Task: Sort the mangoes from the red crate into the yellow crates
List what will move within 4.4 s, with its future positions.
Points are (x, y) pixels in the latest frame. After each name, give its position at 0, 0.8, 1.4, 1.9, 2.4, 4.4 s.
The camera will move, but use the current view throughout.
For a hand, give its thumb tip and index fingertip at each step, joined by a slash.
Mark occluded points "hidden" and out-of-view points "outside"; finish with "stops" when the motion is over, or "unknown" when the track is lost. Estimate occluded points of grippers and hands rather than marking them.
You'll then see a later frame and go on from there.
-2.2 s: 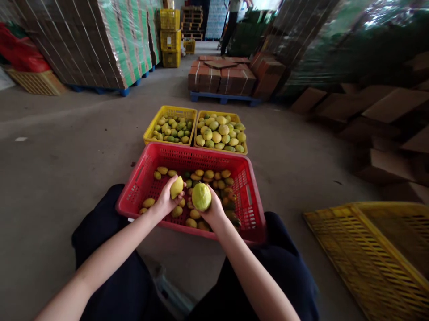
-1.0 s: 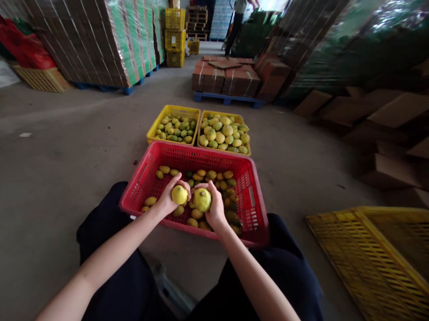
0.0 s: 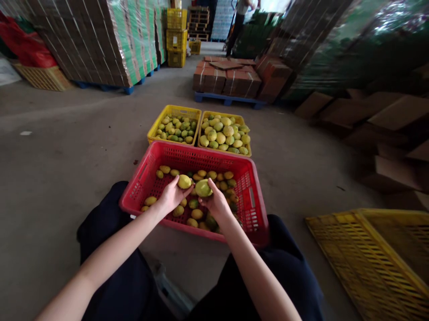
large yellow-green mango: (204, 188) (206, 182) (210, 182) (206, 192) (210, 194) hidden
left hand: (180, 176)/(186, 175) (197, 190)/(192, 174) (181, 174)/(190, 170) (179, 174)/(186, 177) (175, 175)/(187, 178) (152, 176)/(151, 171)
right hand: (206, 179)/(203, 184) (202, 187)/(207, 172) (216, 179)/(213, 177) (211, 179)/(205, 182) (215, 183)/(210, 185) unknown

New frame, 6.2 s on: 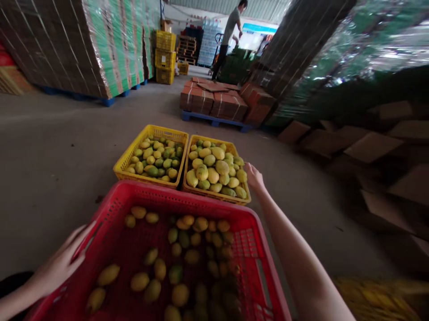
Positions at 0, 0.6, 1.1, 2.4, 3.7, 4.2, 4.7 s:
oblong green-yellow mango: hidden hidden hidden (118, 312) hidden outside outside
right hand: (248, 164)/(242, 166) (204, 284)/(202, 273) (188, 265)/(189, 248) (168, 256)/(171, 245) unknown

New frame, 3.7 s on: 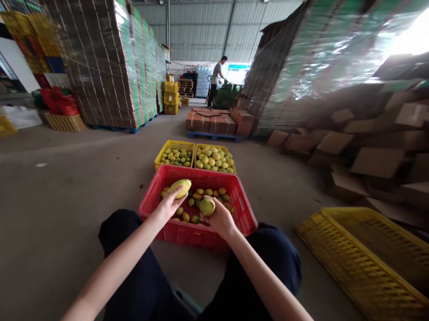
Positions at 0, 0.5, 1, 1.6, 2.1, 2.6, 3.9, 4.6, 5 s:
oblong green-yellow mango: (180, 188) (195, 180) (192, 172) (196, 176) (189, 181) (190, 188) (195, 178) (188, 185) (187, 184)
large bumpy green mango: (207, 207) (207, 181) (212, 176) (214, 176) (203, 186) (199, 185) (206, 182) (200, 185) (203, 191)
left hand: (184, 187)/(181, 182) (203, 187)/(198, 183) (200, 176)/(193, 165) (205, 182)/(198, 170) (184, 171)/(193, 177) (185, 180)/(193, 180) (200, 185)/(198, 171) (192, 192)/(191, 178) (182, 177)/(191, 185)
right hand: (209, 200)/(205, 199) (206, 180)/(204, 176) (207, 181)/(212, 171) (209, 182)/(215, 173) (206, 179)/(201, 183) (199, 185)/(199, 181) (200, 185)/(205, 172) (195, 190)/(200, 176) (204, 182)/(201, 186)

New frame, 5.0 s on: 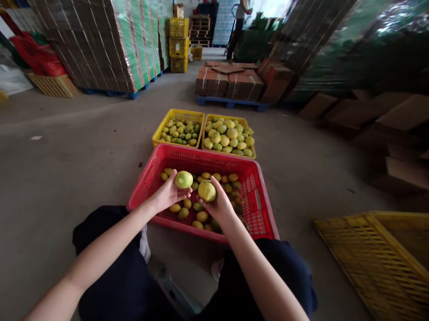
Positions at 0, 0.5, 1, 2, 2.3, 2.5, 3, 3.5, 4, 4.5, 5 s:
oblong green-yellow mango: (184, 180) (179, 190) (176, 187) (198, 178) (198, 182) (197, 183) (196, 178) (196, 178) (194, 182) (190, 181) (195, 179)
large bumpy green mango: (207, 191) (206, 196) (199, 192) (218, 187) (215, 190) (215, 191) (214, 190) (217, 191) (216, 192) (213, 190) (217, 186)
left hand: (178, 170)/(190, 182) (179, 171)/(186, 185) (177, 170)/(181, 179) (194, 168)/(201, 170) (194, 165)/(202, 178) (194, 167)/(204, 179) (190, 165)/(199, 171) (195, 170)/(202, 168) (194, 166)/(199, 176) (188, 168)/(196, 168) (188, 171)/(198, 170)
right hand: (209, 177)/(205, 183) (210, 175)/(198, 184) (203, 179)/(198, 183) (225, 173)/(220, 176) (222, 176)/(217, 182) (221, 178)/(212, 184) (224, 174)/(214, 181) (221, 177)/(219, 178) (218, 175)/(211, 178) (220, 173)/(209, 175) (225, 176)/(216, 176)

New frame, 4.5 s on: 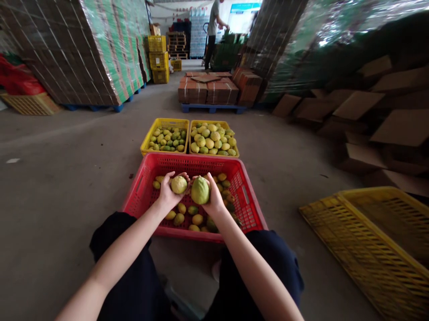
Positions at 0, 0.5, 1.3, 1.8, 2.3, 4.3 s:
oblong green-yellow mango: (178, 185) (184, 183) (180, 183) (176, 220) hidden hidden
large bumpy green mango: (200, 191) (205, 186) (207, 187) (217, 193) (225, 197) hidden
left hand: (176, 173)/(183, 172) (177, 176)/(186, 174) (175, 177)/(182, 170) (186, 209)/(181, 208) (159, 130)/(159, 129) (142, 191)/(134, 186)
right hand: (205, 174)/(195, 177) (211, 176)/(203, 177) (213, 179)/(204, 174) (220, 183)/(218, 183) (229, 189)/(227, 188) unknown

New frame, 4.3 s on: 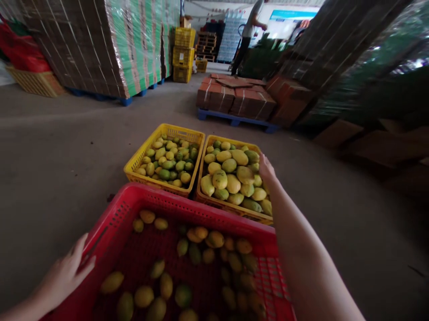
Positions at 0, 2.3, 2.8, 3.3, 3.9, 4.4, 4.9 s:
oval yellow mango: (147, 217) (147, 217) (147, 217) (147, 217) (151, 220) (154, 223) (214, 298)

